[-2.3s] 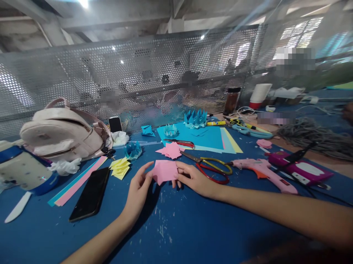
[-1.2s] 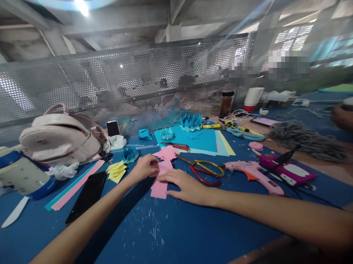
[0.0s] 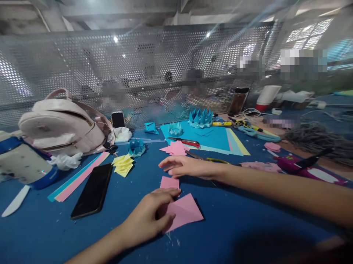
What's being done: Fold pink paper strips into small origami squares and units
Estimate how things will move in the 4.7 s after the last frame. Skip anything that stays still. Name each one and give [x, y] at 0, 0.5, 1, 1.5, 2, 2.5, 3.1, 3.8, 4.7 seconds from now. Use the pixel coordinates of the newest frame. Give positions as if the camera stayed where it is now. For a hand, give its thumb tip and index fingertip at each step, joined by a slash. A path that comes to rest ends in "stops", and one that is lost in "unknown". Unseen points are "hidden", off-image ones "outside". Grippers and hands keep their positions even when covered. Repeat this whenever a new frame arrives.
pink paper rectangle: [182, 212] [180, 206] [165, 187] [166, 196] [166, 191] [166, 187] [168, 184] stops
left hand: [174, 215]/[179, 215] [173, 209]/[174, 211] [164, 185]/[168, 186] [166, 182]/[174, 188] [172, 191]/[171, 196] [165, 187]/[166, 190] [165, 184]/[164, 189] stops
right hand: [169, 174]/[160, 168] [171, 176]/[164, 171] [169, 174]/[161, 170] [167, 196]/[162, 181] [169, 187]/[167, 184] [169, 192]/[171, 181] [169, 188]/[172, 177] [169, 187]/[173, 179] [171, 177]/[176, 181]

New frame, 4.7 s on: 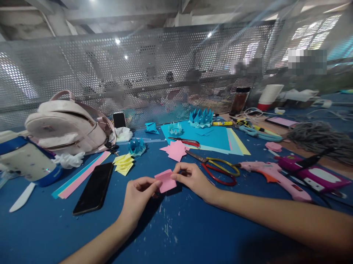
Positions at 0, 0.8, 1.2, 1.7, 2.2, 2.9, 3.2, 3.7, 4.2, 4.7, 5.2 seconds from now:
pink paper rectangle: [165, 181] [168, 184] [164, 180] [161, 178] [160, 175] [168, 184] [167, 184] [166, 184] [166, 185] [166, 186] [164, 182]
left hand: [164, 181]/[162, 187] [165, 183]/[164, 192] [161, 180]/[160, 188] [157, 178]/[156, 185] [157, 176]/[156, 181] [165, 185]/[164, 190] [164, 183]/[162, 192] [164, 181]/[160, 193] [163, 182]/[158, 194] [163, 183]/[158, 195] [162, 179]/[157, 192]
right hand: [169, 175]/[174, 179] [170, 171]/[175, 175] [167, 177]/[176, 180] [167, 178]/[173, 180] [166, 179]/[172, 180] [167, 184]/[170, 179] [167, 182]/[171, 179] [168, 176]/[178, 182] [167, 184]/[183, 199] [165, 192]/[181, 207] [168, 182]/[187, 203]

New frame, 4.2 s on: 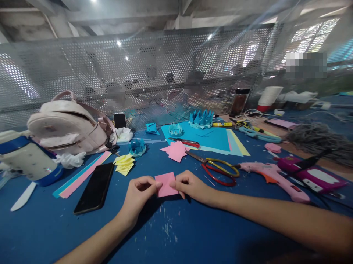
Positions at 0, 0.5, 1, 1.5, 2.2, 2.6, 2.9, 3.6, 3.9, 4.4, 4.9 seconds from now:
pink paper rectangle: [167, 185] [166, 186] [165, 182] [172, 191] [173, 192] [173, 194] [169, 191] [166, 185] [167, 186] [168, 188] [167, 185]
left hand: [163, 182]/[158, 194] [163, 182]/[159, 195] [162, 179]/[158, 192] [168, 186]/[163, 199] [169, 188]/[164, 200] [171, 189]/[164, 200] [167, 184]/[162, 197] [164, 181]/[160, 193] [165, 186]/[160, 194] [168, 189]/[161, 195] [164, 182]/[159, 194]
right hand: [167, 183]/[183, 199] [166, 192]/[181, 206] [169, 181]/[187, 203] [171, 178]/[184, 202] [172, 172]/[187, 196] [171, 174]/[187, 193] [169, 181]/[184, 198] [167, 190]/[178, 206] stops

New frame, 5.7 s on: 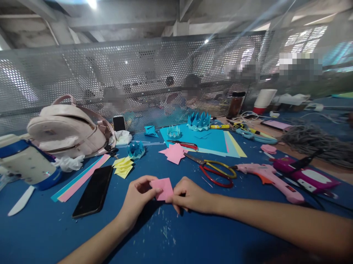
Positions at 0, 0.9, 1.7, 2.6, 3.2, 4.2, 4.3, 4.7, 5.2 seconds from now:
pink paper rectangle: [162, 189] [164, 192] [166, 197] [167, 199] [166, 199] [163, 188] [163, 188] [163, 187] [161, 180]
left hand: [163, 189]/[159, 183] [162, 185]/[159, 179] [164, 188]/[163, 190] [164, 191]/[164, 193] [165, 189]/[164, 192] [164, 188]/[158, 196] [164, 188]/[159, 196] [164, 186]/[158, 194] [163, 185]/[161, 184]
right hand: [165, 200]/[178, 214] [165, 186]/[166, 187] [166, 193]/[165, 192] [166, 193]/[166, 194] [166, 192]/[166, 194] [166, 186]/[171, 184] [166, 185]/[172, 184] [166, 184]/[171, 182] [166, 186]/[167, 179]

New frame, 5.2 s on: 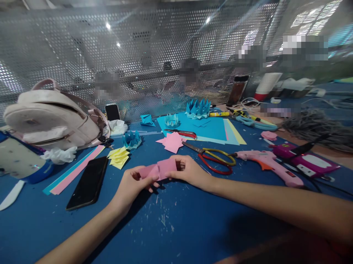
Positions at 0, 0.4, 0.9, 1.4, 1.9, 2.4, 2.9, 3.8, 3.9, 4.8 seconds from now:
pink paper rectangle: [158, 170] [152, 163] [158, 195] [162, 188] [165, 191] [165, 191] [164, 188] [164, 184] [164, 184] [152, 179]
left hand: [161, 175]/[158, 174] [150, 167]/[148, 162] [162, 179]/[155, 156] [162, 181]/[160, 178] [163, 181]/[162, 183] [162, 182]/[161, 184] [163, 181]/[160, 184] [162, 178]/[161, 180] [162, 178]/[161, 180] [159, 173]/[157, 175]
right hand: [164, 176]/[165, 168] [165, 174]/[163, 178] [163, 177]/[163, 174] [164, 179]/[164, 179] [163, 182]/[164, 183] [164, 183]/[164, 184] [162, 183]/[166, 183] [162, 179]/[167, 180] [162, 179]/[167, 180] [164, 166]/[167, 168]

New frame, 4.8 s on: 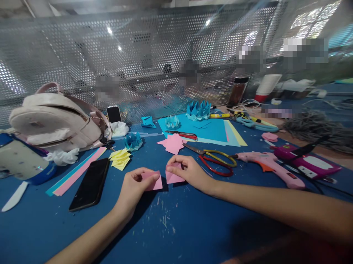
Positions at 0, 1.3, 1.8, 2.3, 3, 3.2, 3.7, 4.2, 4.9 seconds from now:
pile of pink paper squares: [173, 144] [176, 144] [171, 144] [165, 159] [160, 161] [163, 166] [161, 162] [162, 161] [164, 167]
left hand: [160, 174]/[158, 176] [173, 137]/[171, 133] [172, 138]/[170, 136] [163, 157]/[159, 151] [163, 160]/[160, 158] [166, 162]/[161, 158] [161, 158]/[157, 153] [163, 164]/[160, 155] [172, 176]/[166, 160]
right hand: [165, 167]/[168, 170] [174, 181]/[170, 184] [173, 182]/[169, 186] [173, 159]/[171, 147] [168, 172]/[166, 161] [167, 174]/[168, 167] [168, 173]/[169, 167] [172, 163]/[171, 161] [167, 171]/[164, 166]

